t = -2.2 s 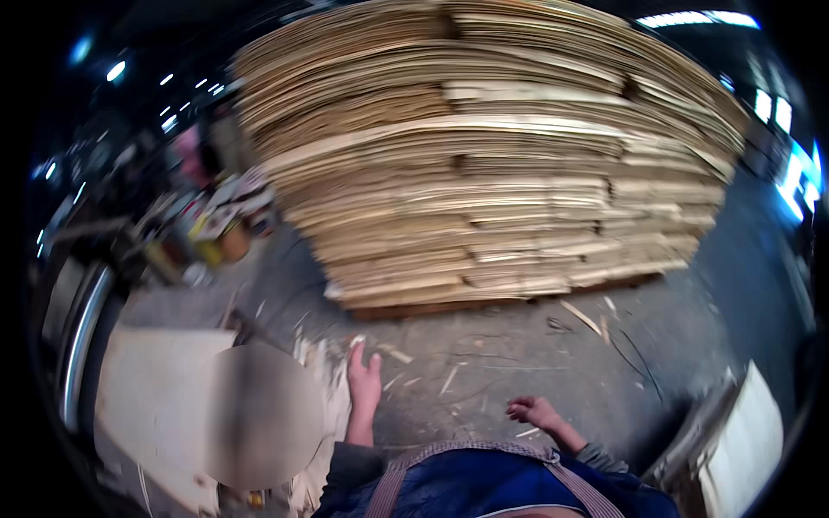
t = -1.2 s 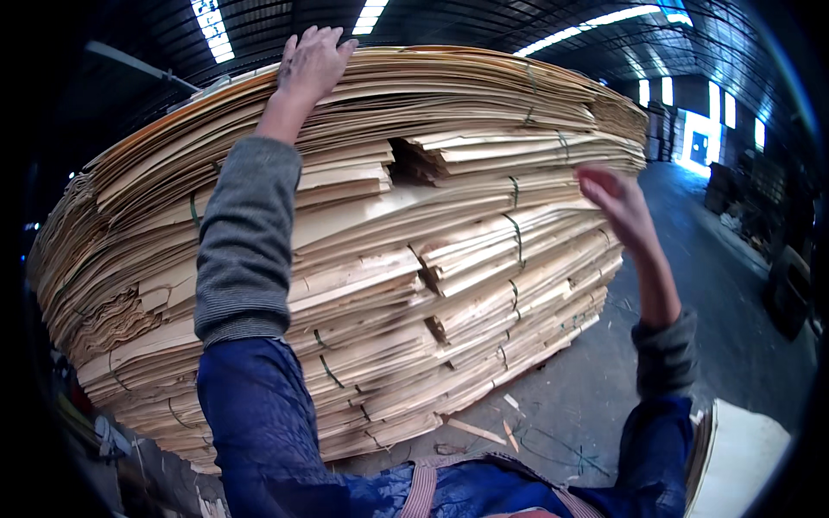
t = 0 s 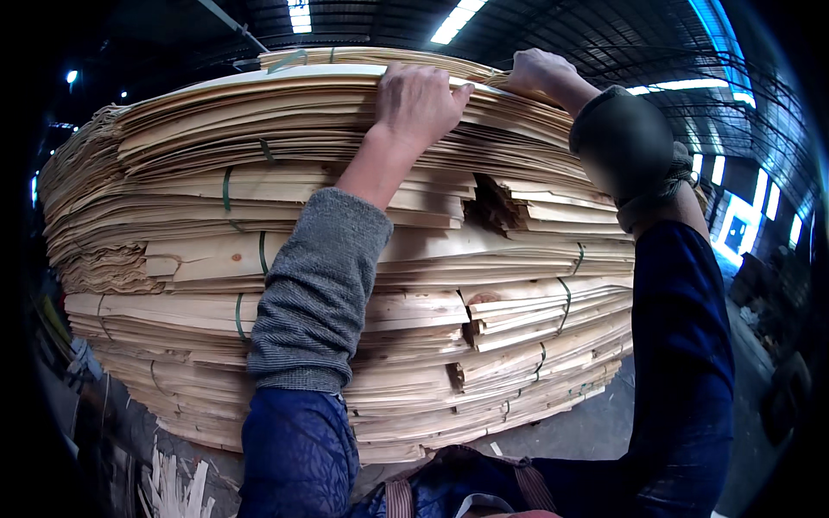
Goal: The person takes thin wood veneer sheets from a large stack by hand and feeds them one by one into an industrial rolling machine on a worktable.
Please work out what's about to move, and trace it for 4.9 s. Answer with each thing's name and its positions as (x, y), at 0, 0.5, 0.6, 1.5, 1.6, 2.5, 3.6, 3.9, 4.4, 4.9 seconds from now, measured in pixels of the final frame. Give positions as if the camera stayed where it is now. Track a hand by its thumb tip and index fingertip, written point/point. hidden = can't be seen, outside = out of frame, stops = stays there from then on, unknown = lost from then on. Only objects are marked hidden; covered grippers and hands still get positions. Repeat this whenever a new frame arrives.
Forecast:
bundle of veneer sheets: (408, 62) (417, 61) (415, 61) (421, 60) (417, 60) (511, 81) (751, 312) (692, 303) (657, 293) (703, 301)
pale knotty veneer sheet: hidden hidden hidden hidden hidden hidden (748, 305) (689, 301) (657, 293) (705, 302)
left hand: (469, 87)/(443, 84) (469, 90)/(448, 85) (470, 90)/(447, 85) (471, 88)/(446, 84) (466, 87)/(443, 82) (469, 87)/(448, 76) (714, 333)/(723, 324) (666, 419)/(681, 401) (649, 304)/(630, 288) (680, 355)/(669, 347)
right hand: (510, 83)/(528, 77) (518, 92)/(516, 72) (521, 88)/(518, 83) (513, 92)/(505, 66) (515, 91)/(513, 73) (599, 99)/(600, 101) (765, 393)/(752, 370) (704, 397)/(696, 391) (664, 418)/(655, 413) unknown

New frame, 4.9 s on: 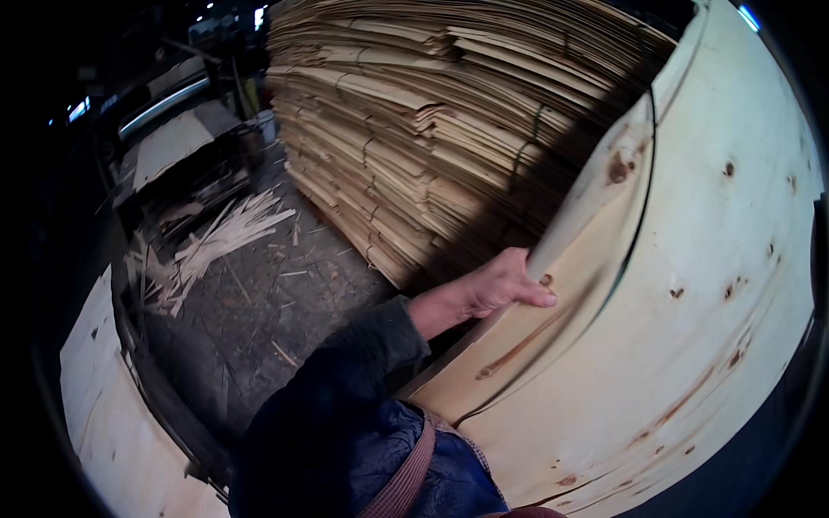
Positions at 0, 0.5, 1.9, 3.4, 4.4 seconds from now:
bundle of veneer sheets: (686, 291) (350, 331) (152, 152) (166, 149) (165, 154)
pale knotty veneer sheet: (686, 291) (233, 372) (144, 151) (162, 145) (158, 131)
left hand: (556, 299)/(560, 280) (226, 361)/(237, 319) (122, 175)/(125, 174) (134, 187)/(134, 189) (131, 189)/(130, 188)

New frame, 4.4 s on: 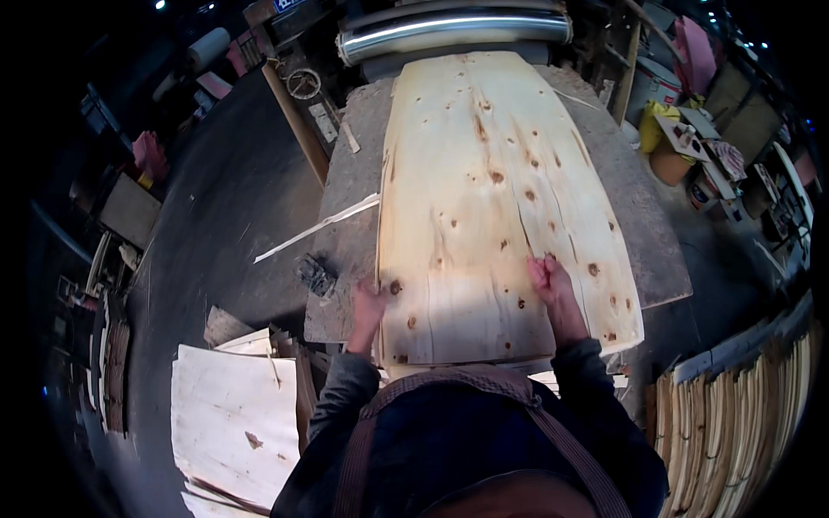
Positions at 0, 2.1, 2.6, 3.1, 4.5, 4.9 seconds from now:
pale knotty veneer sheet: (499, 311) (476, 164) (472, 116) (454, 83) hidden hidden
veneer sheet with a tan patch: hidden (490, 322) (490, 322) (487, 224) (442, 78) (442, 78)
cracked knotty veneer sheet: hidden hidden hidden hidden (491, 251) (443, 271)
left hand: (387, 289)/(381, 276) (381, 214)/(376, 209) (390, 154)/(383, 149) (394, 270)/(392, 267) (397, 301)/(394, 288) (380, 270)/(385, 256)
right hand: (549, 255)/(542, 257) (553, 257)/(544, 261) (556, 287)/(547, 293) (529, 347)/(523, 362) (503, 297)/(492, 298) (527, 353)/(511, 365)

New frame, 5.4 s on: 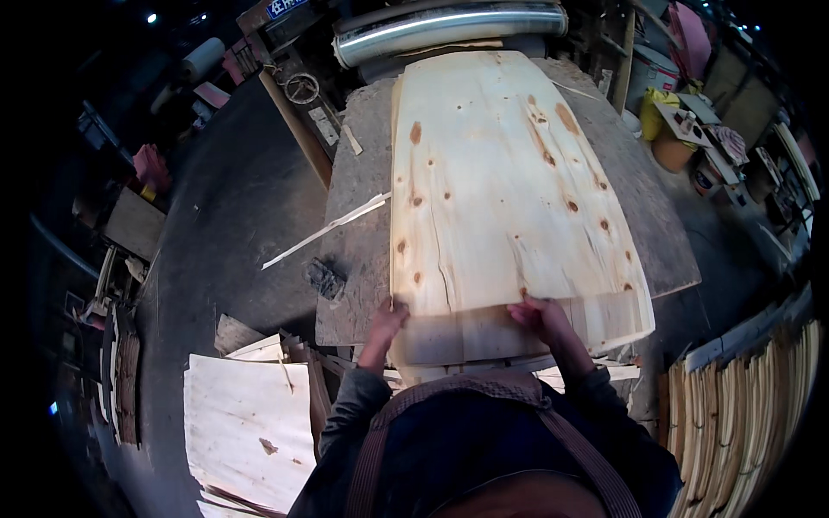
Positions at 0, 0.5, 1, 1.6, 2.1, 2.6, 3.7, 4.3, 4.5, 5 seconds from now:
cracked knotty veneer sheet: (499, 181) (493, 110) (413, 75) (413, 75) hidden hidden hidden hidden hidden hidden
beige speckled veneer sheet: (499, 334) (499, 334) (495, 227) (491, 205) (478, 126) (456, 77) hidden hidden hidden hidden
yellowish veneer sheet with a bark patch: hidden hidden hidden (486, 353) (486, 353) (496, 227) (500, 205) (493, 206) (496, 188) (484, 119)
left hand: (408, 308)/(403, 303) (407, 310)/(393, 305) (405, 292)/(406, 287) (396, 287)/(398, 285) (410, 311)/(397, 306) (397, 299)/(399, 293) (409, 301)/(407, 298) (400, 267)/(407, 265) (390, 260)/(390, 256) (410, 304)/(400, 297)
right hand: (528, 295)/(519, 295) (504, 211)/(501, 208) (523, 344)/(514, 347) (538, 322)/(531, 333) (510, 210)/(505, 213) (527, 347)/(516, 358) (567, 341)/(560, 348) (564, 340)/(556, 354) (564, 307)/(552, 320) (530, 218)/(522, 218)

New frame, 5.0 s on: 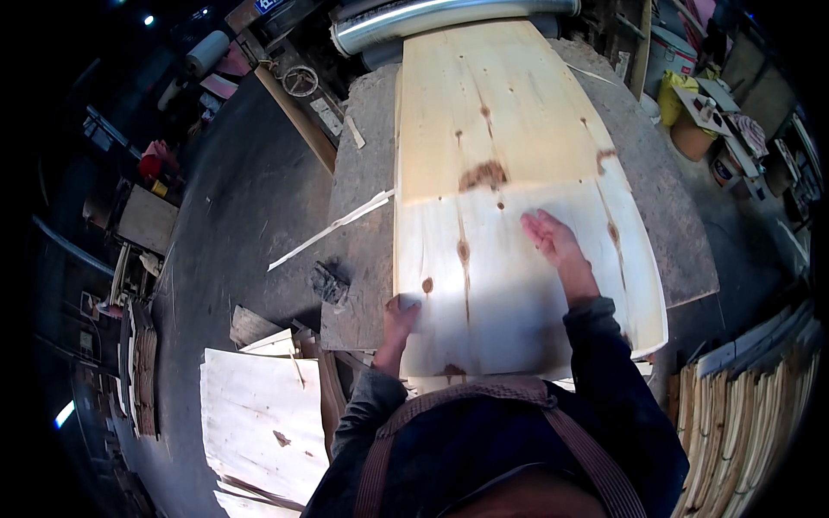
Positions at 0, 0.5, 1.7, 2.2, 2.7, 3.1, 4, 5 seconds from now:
yellowish veneer sheet with a bark patch: (490, 110) (456, 64) hidden hidden hidden hidden hidden hidden
whitish knotty veneer sheet: (518, 278) (503, 240) (481, 121) (421, 66) (421, 66) hidden hidden hidden
veneer sheet with dark streaks: hidden hidden (510, 285) (497, 235) (503, 177) (492, 118) (440, 54) hidden
veneer sheet with brown streaks: hidden hidden hidden hidden (506, 343) (506, 343) (494, 228) (427, 118)
left hand: (416, 306)/(406, 298) (390, 292)/(388, 279) (395, 296)/(396, 287) (390, 286)/(391, 271) (417, 314)/(405, 301) (420, 316)/(397, 306) (377, 292)/(375, 281) (423, 325)/(406, 315)
right hand: (542, 217)/(534, 216) (545, 362)/(534, 376) (512, 255)/(505, 252) (555, 356)/(542, 368) (540, 295)/(532, 306) (517, 210)/(512, 212) (550, 355)/(536, 362) (518, 250)/(515, 248)

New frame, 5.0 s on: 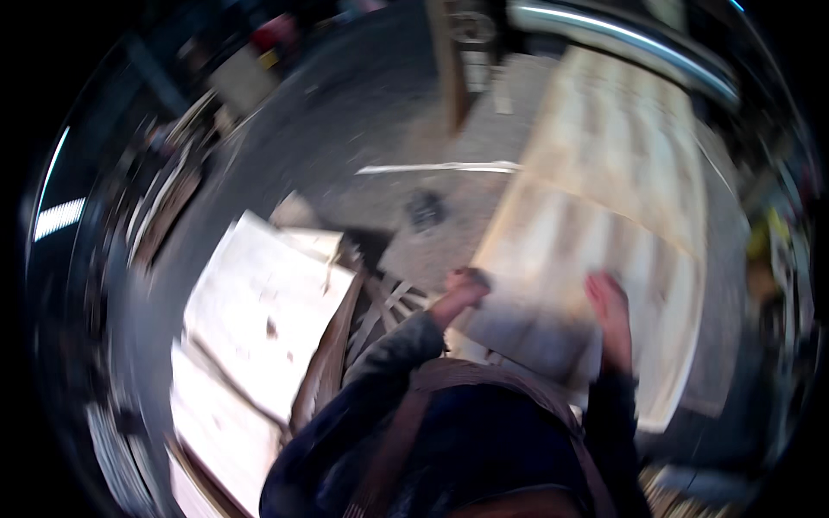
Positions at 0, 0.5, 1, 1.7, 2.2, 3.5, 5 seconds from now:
wavy-grained veneer sheet: (586, 291) (573, 275) (624, 237) (645, 159) (642, 102) hidden hidden
veneer sheet with large oval knots: hidden hidden hidden (587, 311) (612, 256) (641, 133) hidden
streaked veneer sheet with small knots: hidden hidden hidden hidden hidden (596, 277) (639, 175)
left hand: (484, 295)/(473, 278) (499, 260)/(495, 252) (479, 248)/(479, 238) (483, 284)/(474, 270) (484, 256)/(484, 245) (491, 302)/(487, 276) (488, 292)/(472, 265)
right hand: (603, 277)/(600, 274) (577, 376)/(561, 385) (582, 377)/(568, 380) (611, 261)/(608, 257) (573, 376)/(557, 382) (583, 313)/(577, 306) (612, 252)/(607, 252)

